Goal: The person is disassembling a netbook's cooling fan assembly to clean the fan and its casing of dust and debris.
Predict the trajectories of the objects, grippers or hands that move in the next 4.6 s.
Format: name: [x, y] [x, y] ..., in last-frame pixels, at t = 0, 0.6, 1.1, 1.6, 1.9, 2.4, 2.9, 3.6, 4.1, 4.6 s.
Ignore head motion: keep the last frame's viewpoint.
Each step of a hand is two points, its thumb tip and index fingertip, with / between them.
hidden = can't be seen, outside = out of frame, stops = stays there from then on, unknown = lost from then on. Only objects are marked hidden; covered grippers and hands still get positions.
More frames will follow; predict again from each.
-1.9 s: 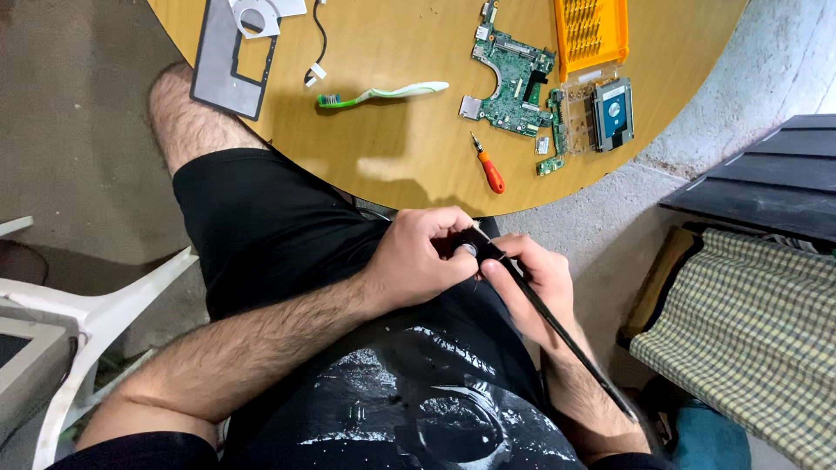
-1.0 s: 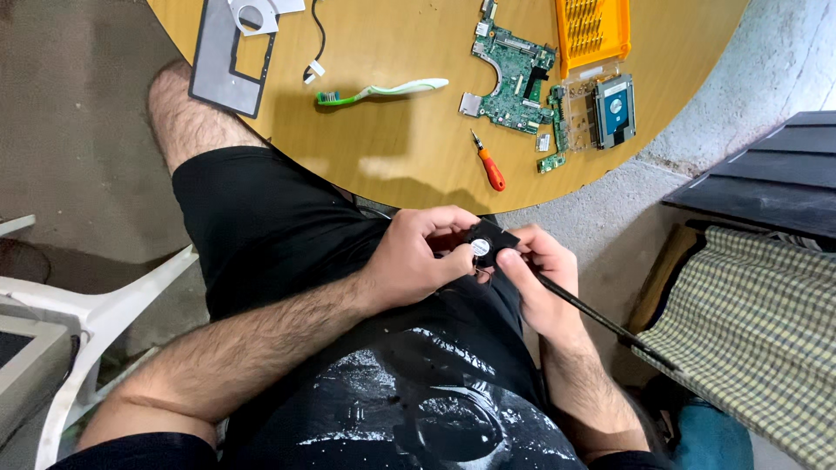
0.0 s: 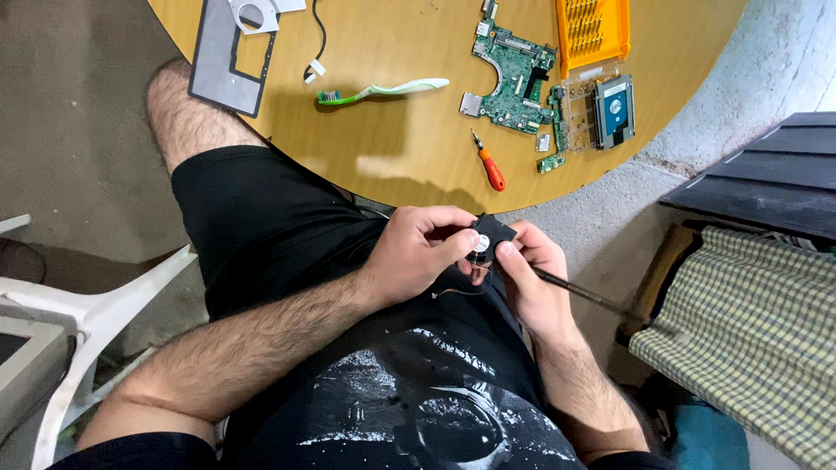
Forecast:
small black cooling fan: [486, 239] [468, 216] [477, 220] [477, 224] [479, 222] [479, 229] [478, 233] stops
long black paintbrush: [575, 290] [564, 299] [597, 303] [646, 291] [627, 294] [611, 273] [601, 319] [577, 346] [594, 330] [608, 337]
left hand: [475, 238]/[484, 234] [468, 219]/[474, 188] [480, 232]/[484, 199] [483, 235]/[488, 209] [481, 230]/[490, 211] [480, 235]/[489, 214] [480, 236]/[487, 218] [483, 239]/[493, 220] stops
right hand: [500, 244]/[488, 252] [529, 235]/[514, 229] [519, 253]/[554, 253] [537, 249]/[561, 255] [521, 250]/[541, 258] [497, 261]/[519, 259] [506, 256]/[521, 267] [511, 259]/[513, 268] [516, 249]/[521, 272] [520, 257]/[531, 286]

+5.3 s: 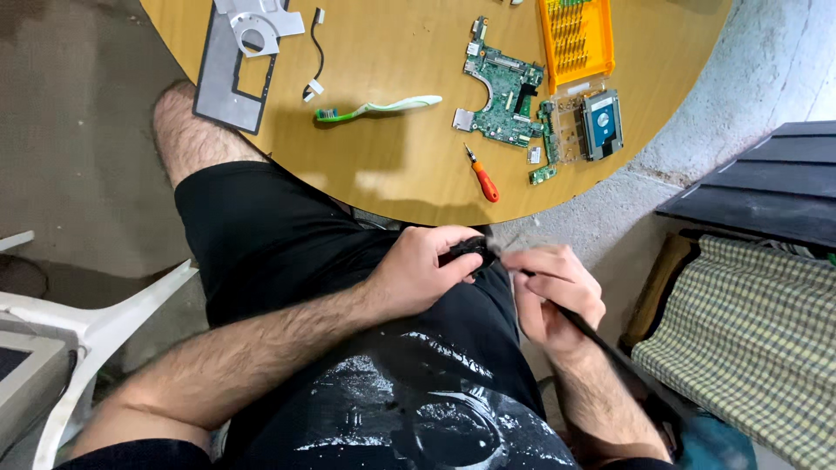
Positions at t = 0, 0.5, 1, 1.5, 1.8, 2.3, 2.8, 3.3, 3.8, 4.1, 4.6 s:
long black paintbrush: [593, 337] [580, 350] [596, 353] [592, 354] [583, 358] [557, 354] [584, 364] [593, 354] [550, 338] [553, 335] [562, 343]
right hand: [509, 272]/[520, 296] [495, 274]/[504, 290] [516, 261]/[520, 284] [503, 277]/[514, 290] [507, 280]/[508, 293] [493, 272]/[496, 275] [512, 283]/[522, 292] [510, 279]/[519, 298] [491, 266]/[494, 278] [487, 261]/[494, 274] [493, 277]/[503, 286]

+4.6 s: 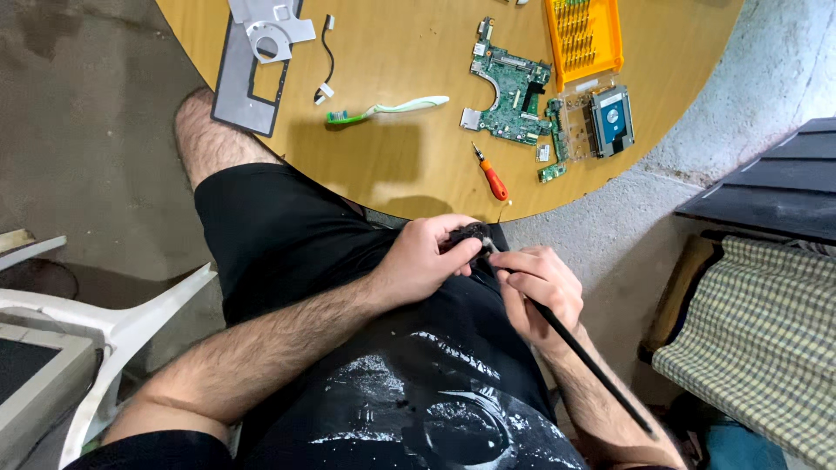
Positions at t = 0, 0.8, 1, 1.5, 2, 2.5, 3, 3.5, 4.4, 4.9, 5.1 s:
long black paintbrush: [567, 336] [569, 350] [552, 332] [575, 340] [571, 341] [568, 322] [583, 350] [558, 332] [584, 349] [554, 338] [554, 343]
right hand: [498, 271]/[507, 279] [499, 273]/[509, 286] [499, 262]/[501, 262] [494, 272]/[505, 283] [498, 270]/[504, 282] [507, 245]/[505, 265] [496, 269]/[509, 283] [490, 256]/[497, 271] [496, 269]/[505, 283] [485, 263]/[489, 274] [486, 264]/[492, 271]

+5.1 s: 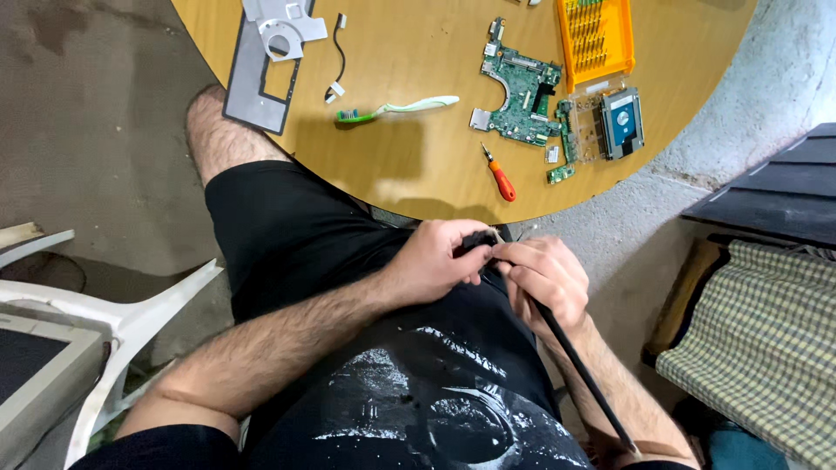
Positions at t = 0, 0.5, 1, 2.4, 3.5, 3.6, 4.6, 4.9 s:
long black paintbrush: [566, 345] [570, 333] [580, 348] [575, 331] [588, 326] [578, 319] [585, 315] [593, 320]

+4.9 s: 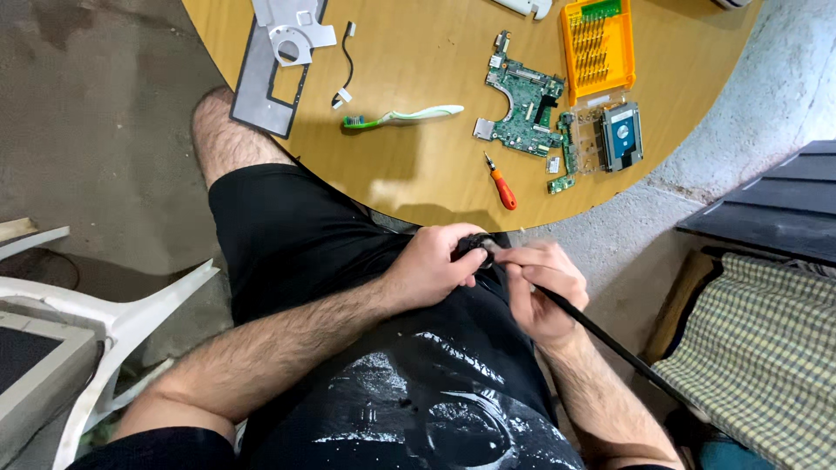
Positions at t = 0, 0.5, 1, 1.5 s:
small black cooling fan: [475, 248] [475, 246] [470, 225] [408, 195]
long black paintbrush: [596, 329] [582, 301] [545, 196] [474, 129]
left hand: [483, 254]/[489, 238] [488, 253]/[493, 234] [468, 213]/[477, 207] [422, 197]/[419, 182]
right hand: [509, 261]/[521, 273] [490, 259]/[505, 268] [504, 231]/[521, 230] [476, 171]/[481, 173]

